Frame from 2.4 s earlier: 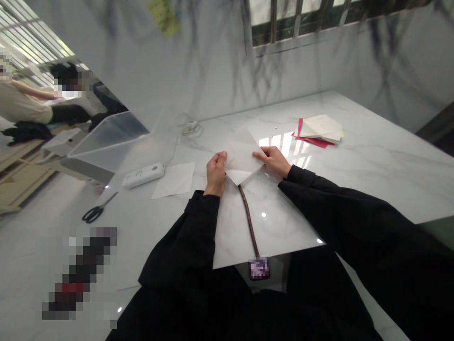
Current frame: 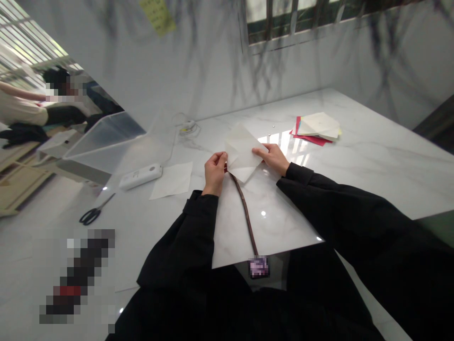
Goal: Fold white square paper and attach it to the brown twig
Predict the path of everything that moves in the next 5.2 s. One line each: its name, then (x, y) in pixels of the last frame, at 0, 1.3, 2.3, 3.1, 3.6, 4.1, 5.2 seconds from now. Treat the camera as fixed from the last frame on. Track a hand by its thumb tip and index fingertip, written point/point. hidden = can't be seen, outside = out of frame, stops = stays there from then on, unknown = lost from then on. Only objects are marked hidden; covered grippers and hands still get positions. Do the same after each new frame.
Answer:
right hand: (252, 149)/(253, 154) (250, 152)/(256, 155) (250, 150)/(255, 154) (251, 149)/(254, 151) (251, 149)/(254, 151) (251, 149)/(255, 151) (251, 149)/(262, 152)

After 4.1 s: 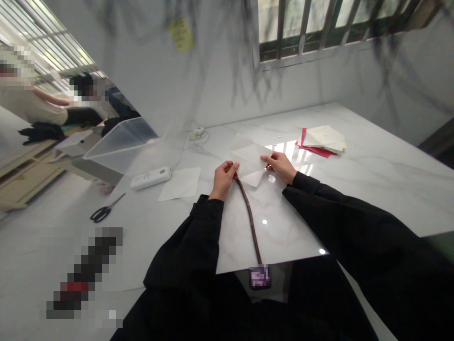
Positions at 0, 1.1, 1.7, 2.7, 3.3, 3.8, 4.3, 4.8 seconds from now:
left hand: (241, 162)/(236, 167) (240, 160)/(237, 165) (244, 166)/(239, 167) (251, 170)/(249, 167) stops
right hand: (258, 157)/(262, 159) (258, 157)/(268, 161) (262, 150)/(258, 160) (251, 169)/(254, 169) (252, 170)/(253, 170) (251, 170)/(254, 171) (251, 170)/(254, 172) (253, 166)/(253, 171)

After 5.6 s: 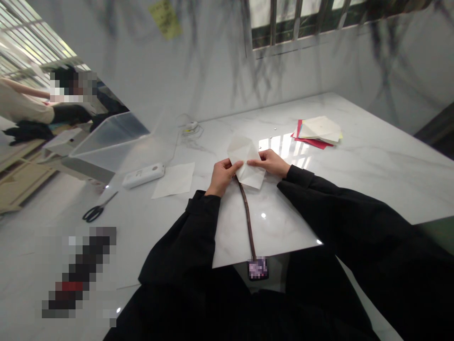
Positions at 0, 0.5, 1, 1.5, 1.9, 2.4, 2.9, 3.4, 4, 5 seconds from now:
white square paper: (246, 162) (246, 162) (247, 163) (248, 160) (250, 155) (253, 151) (254, 150) (251, 149) (249, 151) (243, 153)
left hand: (245, 162)/(243, 162) (245, 162)/(243, 160) (246, 162)/(244, 161) (246, 162)/(243, 161) (244, 161)/(239, 161) (243, 160)/(239, 151) (248, 163)/(245, 163) (258, 174)/(257, 167) (251, 165)/(245, 151) (247, 161)/(242, 157)
right hand: (246, 163)/(248, 165) (246, 164)/(249, 167) (245, 165)/(249, 167) (246, 164)/(250, 167) (248, 156)/(251, 159) (251, 150)/(253, 154) (250, 151)/(253, 155) (248, 155)/(253, 160) (246, 159)/(253, 164) (246, 157)/(257, 164)

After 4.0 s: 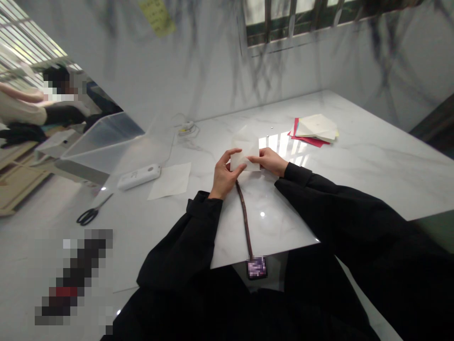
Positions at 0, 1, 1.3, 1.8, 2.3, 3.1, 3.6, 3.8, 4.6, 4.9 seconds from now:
white square paper: (245, 151) (239, 152) (238, 153) (238, 153) (238, 153) (238, 156) (241, 158) (242, 157) (242, 162) (242, 165)
left hand: (248, 165)/(241, 151) (243, 161)/(238, 157) (244, 161)/(240, 160) (242, 159)/(239, 160) (242, 159)/(239, 160) (238, 156)/(239, 161) (238, 156)/(239, 163) (239, 157)/(240, 164) (232, 157)/(227, 152) (236, 159)/(231, 152)
right hand: (242, 158)/(249, 164) (243, 157)/(254, 163) (242, 159)/(254, 165) (242, 160)/(251, 165) (242, 160)/(251, 165) (240, 166)/(250, 169) (242, 168)/(247, 169) (242, 166)/(245, 168) (243, 169)/(245, 170) (243, 173)/(245, 172)

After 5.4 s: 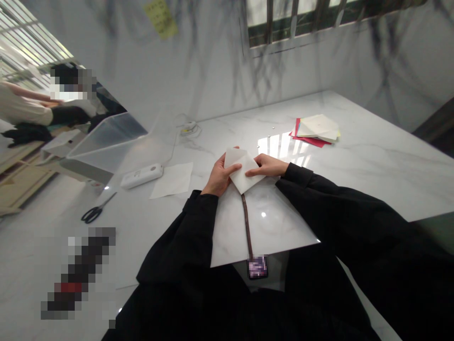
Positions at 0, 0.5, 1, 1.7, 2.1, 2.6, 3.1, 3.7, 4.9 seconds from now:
white square paper: (243, 170) (244, 170) (244, 167) (243, 161) (243, 159) (244, 158) (244, 155) (239, 156) (245, 159)
left hand: (243, 165)/(238, 149) (241, 160)/(242, 161) (246, 165)/(239, 150) (247, 167)/(242, 154) (246, 166)/(240, 154) (244, 163)/(236, 150) (243, 159)/(236, 152) (237, 159)/(229, 151) (244, 159)/(242, 159)
right hand: (245, 178)/(249, 176) (245, 172)/(248, 173) (243, 169)/(249, 171) (243, 166)/(249, 169) (243, 166)/(247, 166) (243, 165)/(246, 164) (243, 157)/(248, 160) (248, 146)/(256, 147) (242, 157)/(245, 160)

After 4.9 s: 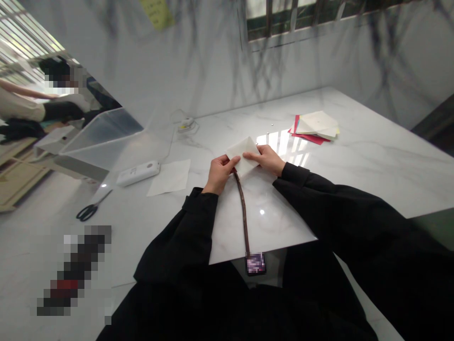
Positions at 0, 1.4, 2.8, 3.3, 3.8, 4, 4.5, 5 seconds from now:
white square paper: (243, 156) (242, 157) (243, 159) (243, 159) (243, 159) (244, 158) (245, 155) (250, 146)
left hand: (242, 157)/(240, 157) (241, 157)/(239, 155) (232, 149)/(232, 158) (229, 147)/(227, 157) (230, 148)/(228, 158) (233, 150)/(231, 158) (239, 153)/(236, 163) (245, 157)/(241, 165)
right hand: (240, 154)/(244, 158) (241, 156)/(244, 160) (239, 159)/(244, 162) (240, 161)/(244, 163) (240, 161)/(244, 163) (240, 159)/(244, 161) (242, 154)/(245, 157) (246, 146)/(251, 150)

